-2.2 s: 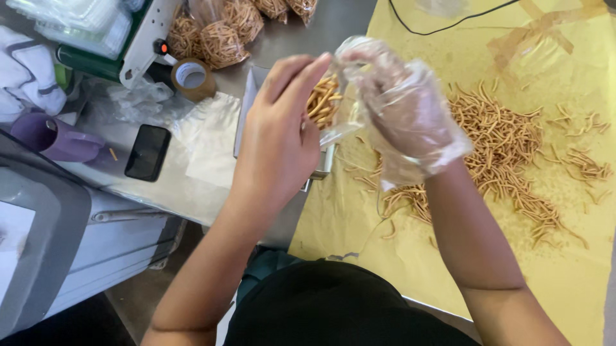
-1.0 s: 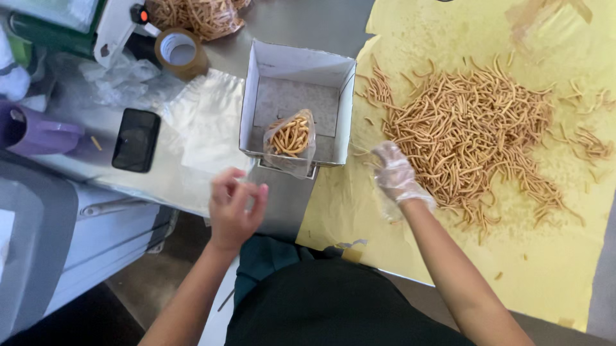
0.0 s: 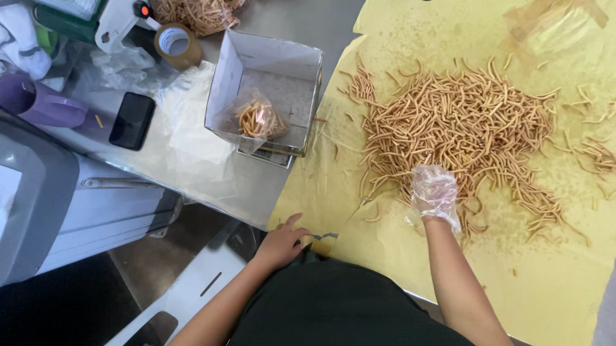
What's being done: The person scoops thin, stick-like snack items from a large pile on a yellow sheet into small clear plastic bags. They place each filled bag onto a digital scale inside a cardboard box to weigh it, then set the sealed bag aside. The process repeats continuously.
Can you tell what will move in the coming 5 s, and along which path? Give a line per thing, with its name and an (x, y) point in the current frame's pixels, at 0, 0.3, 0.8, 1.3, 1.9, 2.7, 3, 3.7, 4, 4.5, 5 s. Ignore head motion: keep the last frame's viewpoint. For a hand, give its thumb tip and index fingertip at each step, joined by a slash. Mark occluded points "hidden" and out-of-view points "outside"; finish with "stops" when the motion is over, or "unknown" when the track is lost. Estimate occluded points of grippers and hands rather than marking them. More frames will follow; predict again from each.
clear plastic bag of snack sticks: (257, 119) (257, 119) (257, 119) (257, 119) (257, 119) (275, 107) outside outside stops
single long snack stick: hidden hidden (271, 135) (250, 148) (341, 179) (361, 162) (411, 178) (406, 191) hidden hidden hidden
left hand: (301, 249)/(308, 236) (290, 238)/(294, 231) (222, 184)/(220, 177) (212, 161)/(210, 153) (206, 146)/(203, 135) (282, 88)/(281, 84) outside outside (187, 79)/(179, 60) (211, 187)/(215, 171) (232, 199)/(229, 196)
right hand: (414, 175)/(416, 172) (415, 174)/(416, 170) (291, 140)/(282, 127) (281, 150)/(254, 118) (311, 171)/(306, 153) (367, 188)/(363, 185) (417, 194)/(415, 191) (446, 170)/(438, 169) (462, 171)/(452, 172) (368, 188)/(364, 176) (377, 206)/(371, 196)

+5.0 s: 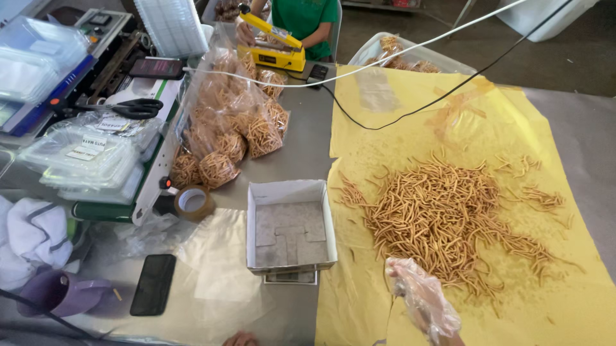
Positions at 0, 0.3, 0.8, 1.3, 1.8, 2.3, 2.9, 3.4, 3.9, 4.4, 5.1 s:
clear plastic bag of snack sticks: hidden (320, 301) (410, 278) (422, 264) (427, 250) (451, 268) (401, 240) (442, 286) (383, 216) (378, 192) (379, 221)
handful of snack sticks: hidden hidden hidden hidden hidden hidden hidden hidden hidden (410, 214) (442, 211)
left hand: (258, 327)/(254, 324) (312, 300)/(307, 307) (404, 245)/(416, 259) (458, 299)/(452, 290) (413, 261)/(407, 267) (500, 339)/(511, 336) (407, 264)/(409, 236) (427, 263)/(433, 256) (388, 237)/(392, 231) (387, 213)/(388, 211) (383, 204)/(392, 193)
right hand: (401, 271)/(391, 265) (366, 293)/(367, 261) (415, 270)/(414, 267) (441, 285)/(435, 284) (442, 290)/(439, 275) (443, 280)/(431, 269) (466, 298)/(470, 276) (427, 271)/(433, 238) (403, 243)/(412, 203) (415, 217)/(415, 206) (454, 228)/(442, 220)

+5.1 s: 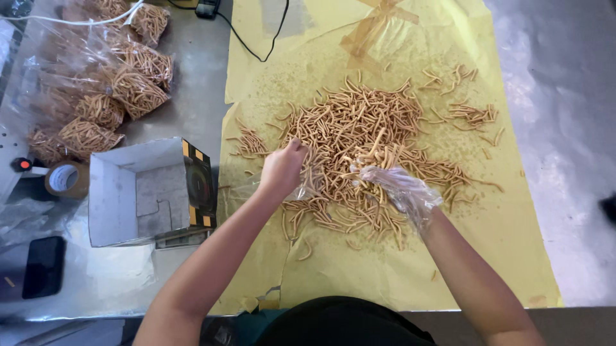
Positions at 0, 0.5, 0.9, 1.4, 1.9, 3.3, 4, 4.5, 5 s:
clear plastic bag of snack sticks: (289, 187) (305, 190) (292, 187) (318, 167) (311, 177) (337, 143) (343, 130) (342, 138) (327, 118)
handful of snack sticks: (375, 161) (381, 196) (359, 161) hidden hidden hidden hidden hidden hidden
handful of snack sticks: hidden hidden hidden hidden (399, 109) (413, 107) (350, 117) hidden hidden
left hand: (293, 167)/(306, 151) (322, 176)/(339, 159) (322, 174)/(328, 155) (311, 165)/(310, 138) (289, 195)/(300, 161) (324, 154)/(330, 115) (344, 137)/(338, 101) (326, 141)/(338, 109) (308, 130)/(318, 90)
right hand: (386, 181)/(374, 173) (356, 197)/(357, 205) (356, 139)/(349, 148) (388, 127)/(358, 138) (400, 80)/(395, 87) (407, 93)/(406, 88) (358, 112)/(347, 109) (357, 113)/(346, 100) (392, 180)/(414, 142)

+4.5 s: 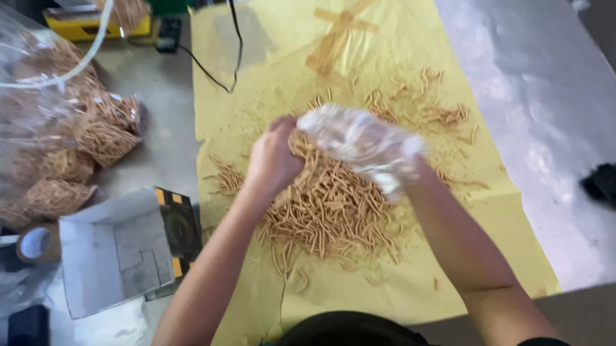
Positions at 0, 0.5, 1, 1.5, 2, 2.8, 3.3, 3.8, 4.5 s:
clear plastic bag of snack sticks: (306, 159) (286, 143) (297, 160) (305, 155) (310, 153) (308, 165) (291, 179) (118, 244) (158, 277)
handful of snack sticks: hidden hidden (331, 166) (362, 128) (325, 118) hidden hidden hidden hidden
left hand: (291, 165)/(297, 130) (270, 158)/(272, 116) (276, 179)/(281, 133) (288, 171)/(290, 129) (318, 154)/(298, 116) (284, 179)/(293, 140) (277, 174)/(271, 170) (50, 198)/(37, 208) (135, 289)/(123, 276)
right hand: (310, 139)/(298, 127) (364, 192)/(381, 148) (323, 188)/(315, 159) (356, 140)/(356, 123) (342, 103)/(346, 95) (325, 140)/(324, 139) (293, 165)/(286, 156) (112, 214)/(118, 222) (173, 279)/(182, 291)

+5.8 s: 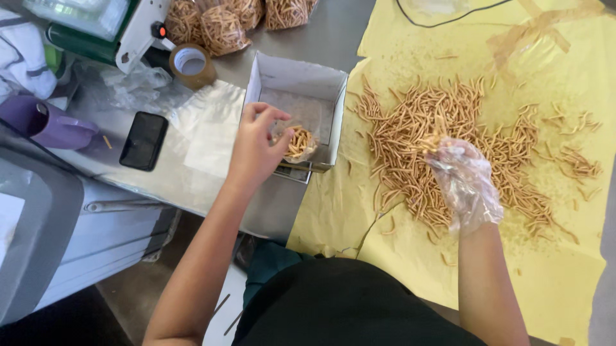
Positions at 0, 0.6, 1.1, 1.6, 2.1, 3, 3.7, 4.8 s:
small bunch of snack sticks: hidden hidden hidden hidden hidden (403, 115) (328, 122) hidden
left hand: (291, 130)/(286, 117) (201, 238)/(189, 232) (213, 273)/(206, 271) (225, 287)/(219, 286) (210, 279)/(206, 279) (223, 273)/(218, 273) (223, 286)/(220, 286) (220, 280)/(216, 279)
right hand: (450, 147)/(448, 144) (426, 182)/(448, 169) (354, 124)/(350, 121) (391, 133)/(351, 116) (408, 179)/(430, 149) (408, 129)/(412, 121) (325, 139)/(332, 127) (351, 116)/(348, 96)

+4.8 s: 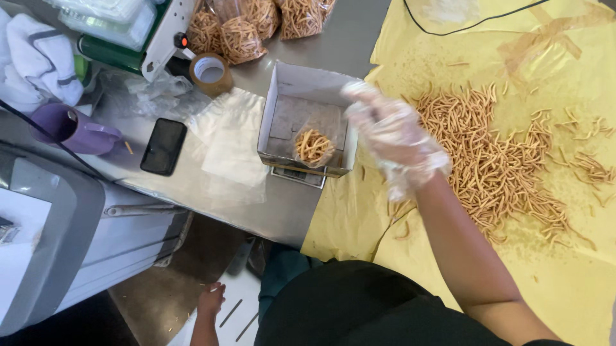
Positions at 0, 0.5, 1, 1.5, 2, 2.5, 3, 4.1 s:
clear plastic bag of snack sticks: (315, 143) (315, 143) (315, 143) (315, 143) (315, 143) (315, 143) (315, 143) (300, 18)
small bunch of snack sticks: hidden hidden (406, 145) (375, 126) (304, 113) hidden hidden hidden
left hand: (226, 281)/(222, 280) (222, 286)/(216, 283) (233, 285)/(226, 285) (225, 266)/(221, 264) (223, 270)/(220, 270) (224, 260)/(223, 260) (212, 221)/(206, 220) outside
right hand: (355, 119)/(352, 100) (355, 169)/(360, 168) (396, 156)/(399, 148) (390, 143)/(389, 133) (314, 111)/(317, 117) (392, 131)/(393, 126) (389, 204)/(392, 191) (393, 222)/(399, 212)

